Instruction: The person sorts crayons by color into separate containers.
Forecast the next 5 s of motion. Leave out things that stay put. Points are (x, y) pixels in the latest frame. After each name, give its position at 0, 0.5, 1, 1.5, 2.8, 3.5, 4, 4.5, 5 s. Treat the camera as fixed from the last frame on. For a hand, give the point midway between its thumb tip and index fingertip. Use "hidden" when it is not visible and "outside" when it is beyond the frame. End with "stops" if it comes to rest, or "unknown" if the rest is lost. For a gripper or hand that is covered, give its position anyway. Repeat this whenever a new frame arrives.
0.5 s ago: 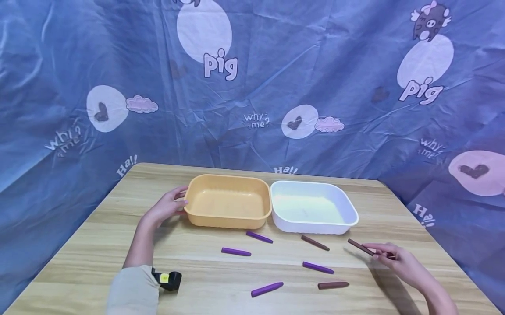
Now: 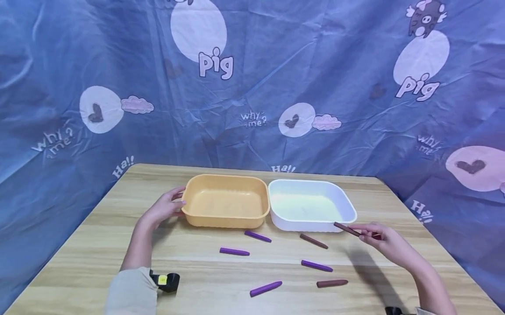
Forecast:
brown crayon: (348, 229) (332, 218) (319, 212) (301, 206) (260, 191) (245, 186) (239, 185) (233, 189) (230, 193)
right hand: (362, 235) (346, 224) (331, 216) (312, 210) (271, 194) (256, 186) (249, 186) (243, 190) (241, 193)

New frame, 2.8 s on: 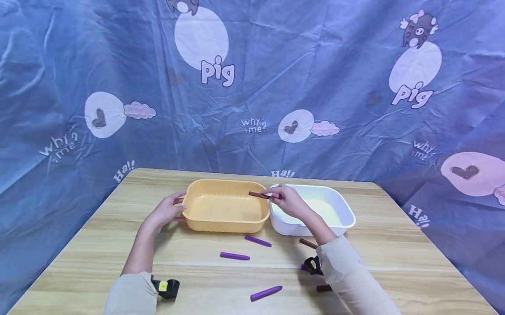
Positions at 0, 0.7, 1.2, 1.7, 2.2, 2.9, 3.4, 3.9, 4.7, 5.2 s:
brown crayon: (260, 195) (245, 189) (239, 189) (233, 193) (231, 197) (232, 201) stops
right hand: (271, 198) (256, 190) (249, 190) (243, 194) (241, 196) (246, 191) (291, 193) (325, 218) (347, 282) (345, 288)

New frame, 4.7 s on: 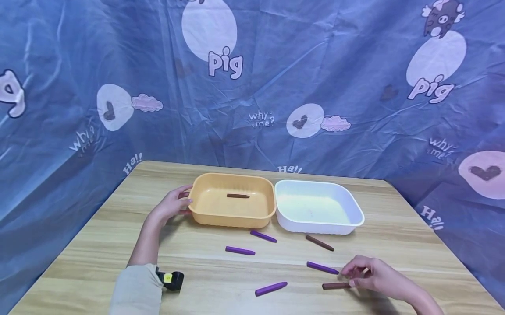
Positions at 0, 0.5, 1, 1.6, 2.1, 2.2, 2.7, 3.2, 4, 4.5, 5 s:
brown crayon: (337, 286) (337, 288) (338, 288) (336, 280) (330, 258) (327, 255) (312, 235) (299, 218) (276, 205) (263, 198) (249, 190)
right hand: (354, 283) (351, 288) (351, 292) (348, 282) (343, 260) (339, 256) (324, 238) (312, 222) (288, 207) (274, 200) (260, 191)

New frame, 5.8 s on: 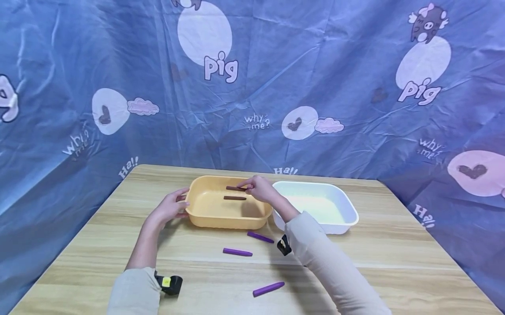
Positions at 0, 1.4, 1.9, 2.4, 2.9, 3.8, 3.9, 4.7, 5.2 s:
brown crayon: (238, 189) (234, 200) stops
right hand: (247, 191) (244, 200) (250, 191) (281, 192) (323, 218) (332, 246) stops

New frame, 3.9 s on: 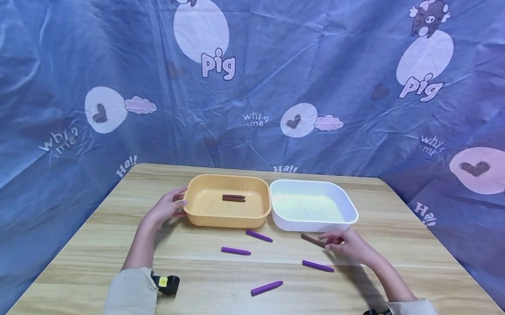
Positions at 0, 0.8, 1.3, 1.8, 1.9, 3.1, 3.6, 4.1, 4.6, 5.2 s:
brown crayon: (315, 242) (315, 242) (316, 243) (320, 244) (321, 245) (308, 234) (295, 226) (280, 215) (261, 204) (246, 195)
right hand: (330, 246) (328, 247) (329, 247) (334, 249) (334, 250) (322, 237) (309, 229) (293, 218) (274, 206) (257, 196)

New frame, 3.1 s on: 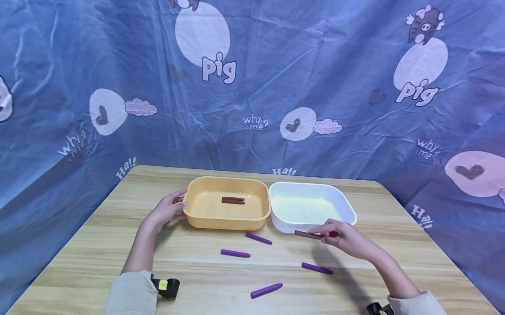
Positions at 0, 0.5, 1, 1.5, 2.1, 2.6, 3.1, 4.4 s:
brown crayon: (309, 235) (295, 228) (281, 217) (262, 206) (246, 197) (236, 197) stops
right hand: (322, 239) (308, 231) (293, 220) (274, 208) (257, 198) (246, 198) (243, 202) (261, 191)

